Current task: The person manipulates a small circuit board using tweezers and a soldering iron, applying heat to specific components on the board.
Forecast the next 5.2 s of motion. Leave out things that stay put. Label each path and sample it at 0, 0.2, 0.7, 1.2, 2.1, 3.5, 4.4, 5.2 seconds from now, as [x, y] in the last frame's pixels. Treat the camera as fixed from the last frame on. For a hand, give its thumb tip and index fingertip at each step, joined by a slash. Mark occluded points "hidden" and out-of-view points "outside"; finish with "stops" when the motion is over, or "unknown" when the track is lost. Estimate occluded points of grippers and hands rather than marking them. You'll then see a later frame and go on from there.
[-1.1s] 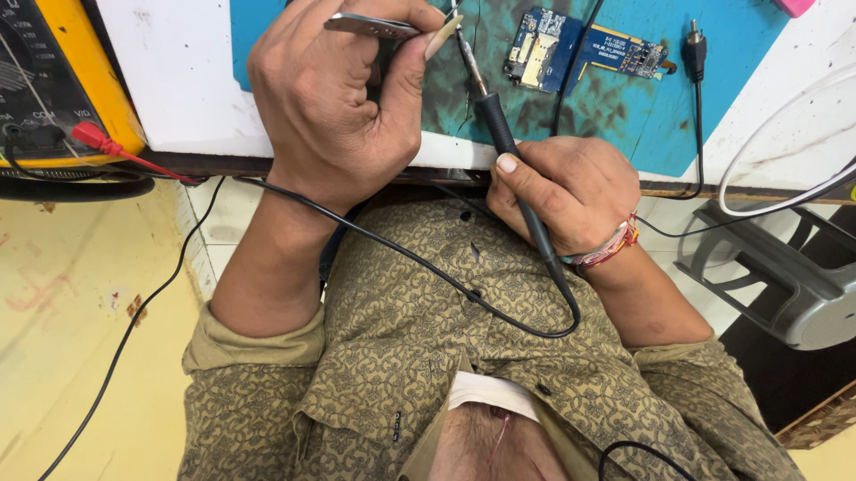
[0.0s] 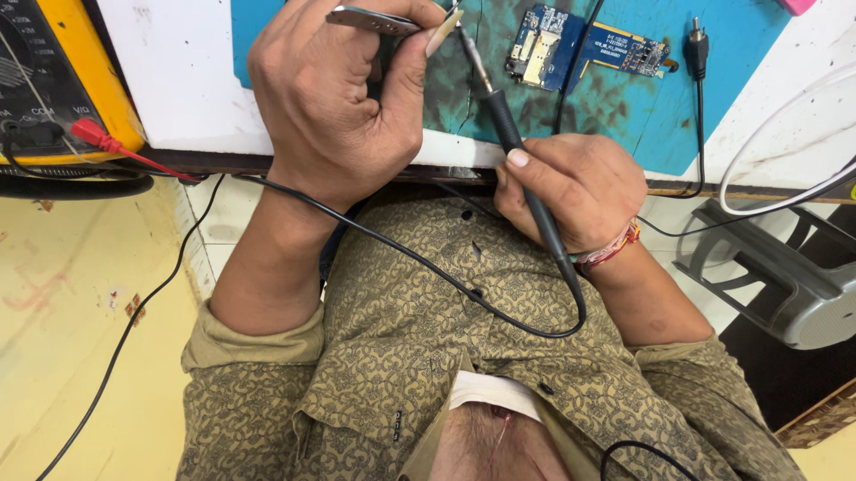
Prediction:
black-handled soldering iron: [516, 151] [519, 147] [514, 149] [519, 146] [519, 146] [518, 154] [545, 136] [545, 84]
right hand: [504, 159]/[517, 156] [506, 159]/[516, 156] [507, 158]/[514, 157] [507, 156]/[517, 153] [510, 155]/[517, 153] [511, 165]/[526, 160] [527, 164]/[548, 144] [514, 74]/[540, 27]

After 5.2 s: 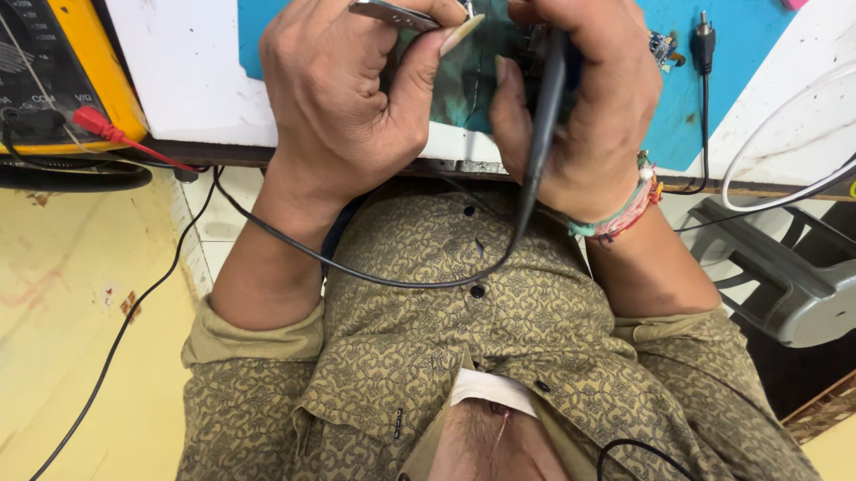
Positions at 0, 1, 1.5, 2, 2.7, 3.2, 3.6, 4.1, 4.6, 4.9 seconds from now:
black-handled soldering iron: [554, 73] [521, 53] [530, 53] [510, 53] [529, 58] [518, 57] [591, 50] [537, 62] [553, 67] [519, 53]
metal tweezers: [401, 15] [412, 15] [294, 16] [326, 30] hidden hidden hidden hidden hidden hidden
thin black cable with small plug: hidden hidden [464, 24] [461, 34] [477, 10] [464, 11] [453, 12] [440, 12] [448, 18] [455, 7]
left hand: [437, 31]/[439, 29] [430, 36]/[432, 37] [387, 11]/outside [325, 41]/[335, 5] [423, 68]/[436, 41] [426, 71]/[450, 27] [399, 49]/[425, 17] [389, 51]/[419, 35] [386, 56]/[418, 41] [401, 60]/[424, 41]
right hand: [522, 65]/[551, 14] [508, 46]/[511, 10] [507, 48]/[525, 4] [475, 66]/[503, 17] [481, 63]/[528, 20] [467, 55]/[506, 24] [546, 34]/[611, 12] [473, 52]/[512, 47] [491, 29]/[519, 38] [464, 55]/[495, 60]

